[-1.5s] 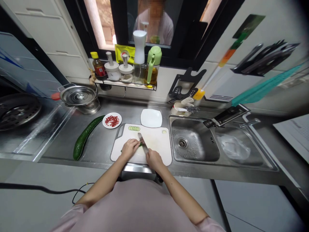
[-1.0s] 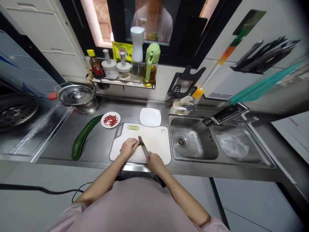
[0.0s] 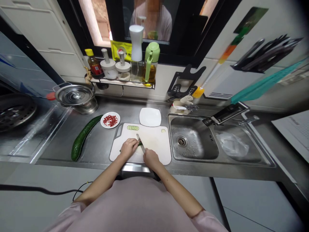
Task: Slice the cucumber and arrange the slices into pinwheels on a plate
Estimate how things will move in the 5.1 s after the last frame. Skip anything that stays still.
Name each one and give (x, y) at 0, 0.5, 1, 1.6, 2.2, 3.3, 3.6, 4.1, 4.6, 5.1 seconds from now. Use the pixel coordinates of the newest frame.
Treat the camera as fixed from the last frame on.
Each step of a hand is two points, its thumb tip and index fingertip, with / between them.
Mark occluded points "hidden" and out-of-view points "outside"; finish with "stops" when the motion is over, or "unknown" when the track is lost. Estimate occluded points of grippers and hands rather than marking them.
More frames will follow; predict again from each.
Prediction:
kitchen knife with black handle: (142, 146) (141, 145) (141, 144) (153, 144) (156, 147) (157, 147) (157, 146) (157, 147) (157, 147) (154, 146)
thin round cucumber slice: hidden hidden hidden (148, 138) (147, 141) (139, 128) stops
left hand: (138, 143)/(140, 143) (138, 143)/(140, 143) (138, 143)/(140, 143) (132, 136)/(133, 132) (147, 141)/(148, 138) (137, 127)/(137, 127) (137, 127)/(137, 127) (137, 127)/(137, 128) (128, 124)/(128, 123) (122, 136)/(123, 135)
right hand: (146, 154)/(145, 153) (146, 152)/(144, 151) (145, 152)/(144, 151) (157, 150)/(156, 144) (159, 152)/(158, 143) (163, 153)/(162, 146) (163, 153)/(162, 145) (163, 153)/(162, 146) (162, 153)/(161, 146) (160, 153)/(158, 145)

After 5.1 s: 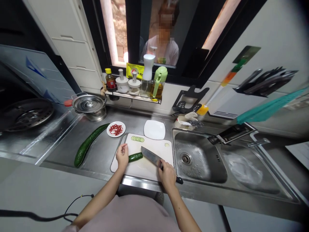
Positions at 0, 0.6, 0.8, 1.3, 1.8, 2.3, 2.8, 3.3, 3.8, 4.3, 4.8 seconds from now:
kitchen knife with black handle: (156, 160) (155, 153) (150, 156) (145, 157) (145, 158) (146, 161) (144, 159) (144, 158) (143, 157) (145, 157) (155, 154)
left hand: (126, 146)/(127, 145) (139, 157)/(141, 155) (139, 158)/(141, 155) (139, 158)/(142, 155) (139, 157)/(141, 156) (139, 157)/(141, 156) (139, 158)/(142, 155) (139, 157)/(142, 156) (139, 157)/(142, 155) (139, 158)/(142, 156) (138, 153)/(138, 148)
right hand: (162, 168)/(161, 160) (157, 159)/(156, 161) (152, 162)/(151, 163) (148, 164)/(148, 165) (148, 166)/(148, 166) (150, 170)/(148, 170) (148, 168)/(147, 167) (148, 166)/(146, 166) (148, 165)/(145, 164) (148, 164)/(147, 164) (162, 160)/(159, 154)

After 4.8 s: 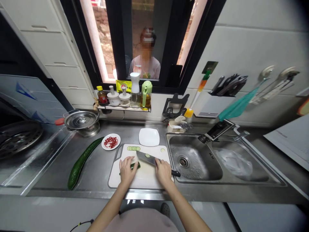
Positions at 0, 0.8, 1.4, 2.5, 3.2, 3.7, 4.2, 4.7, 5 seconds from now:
kitchen knife with black handle: (152, 160) (155, 163) (157, 166) (158, 164) (149, 159) (149, 163) (147, 165) (145, 166) (142, 166)
thin round cucumber slice: (147, 155) (146, 155) (138, 148) stops
left hand: (135, 162)/(135, 157) (145, 153)/(145, 154) (137, 146)/(136, 147) unknown
right hand: (158, 165)/(156, 160) (159, 167)/(157, 158) (164, 173)/(162, 163) (163, 169)/(162, 164) (152, 165)/(152, 169) (152, 169)/(152, 171) (151, 171)/(151, 172) (148, 173)/(148, 174) (146, 173)/(146, 174)

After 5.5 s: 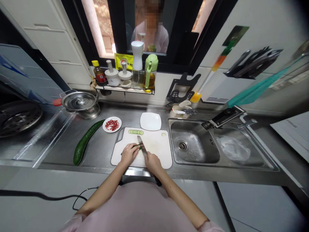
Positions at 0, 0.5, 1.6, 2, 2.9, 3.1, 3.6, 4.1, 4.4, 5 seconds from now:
kitchen knife with black handle: (143, 148) (144, 152) (143, 151) (143, 150) (140, 147) (140, 147) (146, 146) (152, 148) (153, 150) (152, 151)
thin round cucumber slice: hidden hidden hidden hidden hidden hidden hidden (146, 144) (146, 145) (143, 137)
left hand: (138, 149)/(140, 147) (138, 149)/(140, 146) (138, 148)/(140, 146) (138, 148)/(140, 146) (138, 148)/(140, 146) (138, 148)/(140, 146) (138, 149)/(139, 146) (139, 142)/(139, 139) (146, 145)/(146, 142) (141, 136)/(142, 136)
right hand: (147, 156)/(147, 156) (149, 160)/(148, 161) (148, 158)/(147, 158) (147, 157)/(146, 156) (144, 153)/(143, 153) (144, 153)/(143, 153) (150, 152)/(149, 151) (155, 152)/(153, 145) (156, 153)/(153, 146) (157, 155)/(155, 148)

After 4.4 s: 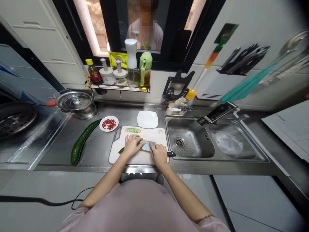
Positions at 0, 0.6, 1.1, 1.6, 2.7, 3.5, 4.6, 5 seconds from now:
short cut cucumber piece: (125, 149) (125, 149) (125, 149) (125, 149) (130, 145) (117, 133) stops
thin round cucumber slice: (143, 142) (141, 135) (140, 131) stops
left hand: (144, 142)/(143, 140) (139, 134)/(139, 133) (139, 130)/(139, 130) (139, 129)/(140, 130) (132, 145)/(132, 141) (120, 136)/(117, 130) (124, 138)/(123, 135) (137, 132)/(137, 129)
right hand: (153, 149)/(150, 143) (154, 152)/(152, 145) (158, 155)/(156, 147) (158, 155)/(157, 147) (159, 153)/(160, 147) (158, 155)/(160, 149) stops

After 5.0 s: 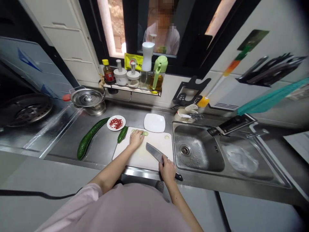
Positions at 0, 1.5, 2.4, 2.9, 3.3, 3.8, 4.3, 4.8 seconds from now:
kitchen knife with black handle: (159, 156) (157, 150) (150, 157) (148, 157) stops
thin round cucumber slice: (146, 133) (138, 146) stops
left hand: (143, 135)/(143, 132) (138, 146)/(137, 145) (134, 145)/(135, 144) stops
right hand: (161, 163)/(164, 156) (161, 157)/(162, 157) (155, 161)/(156, 162) (153, 161)/(154, 162) (153, 161)/(153, 162) (156, 163)/(153, 162) stops

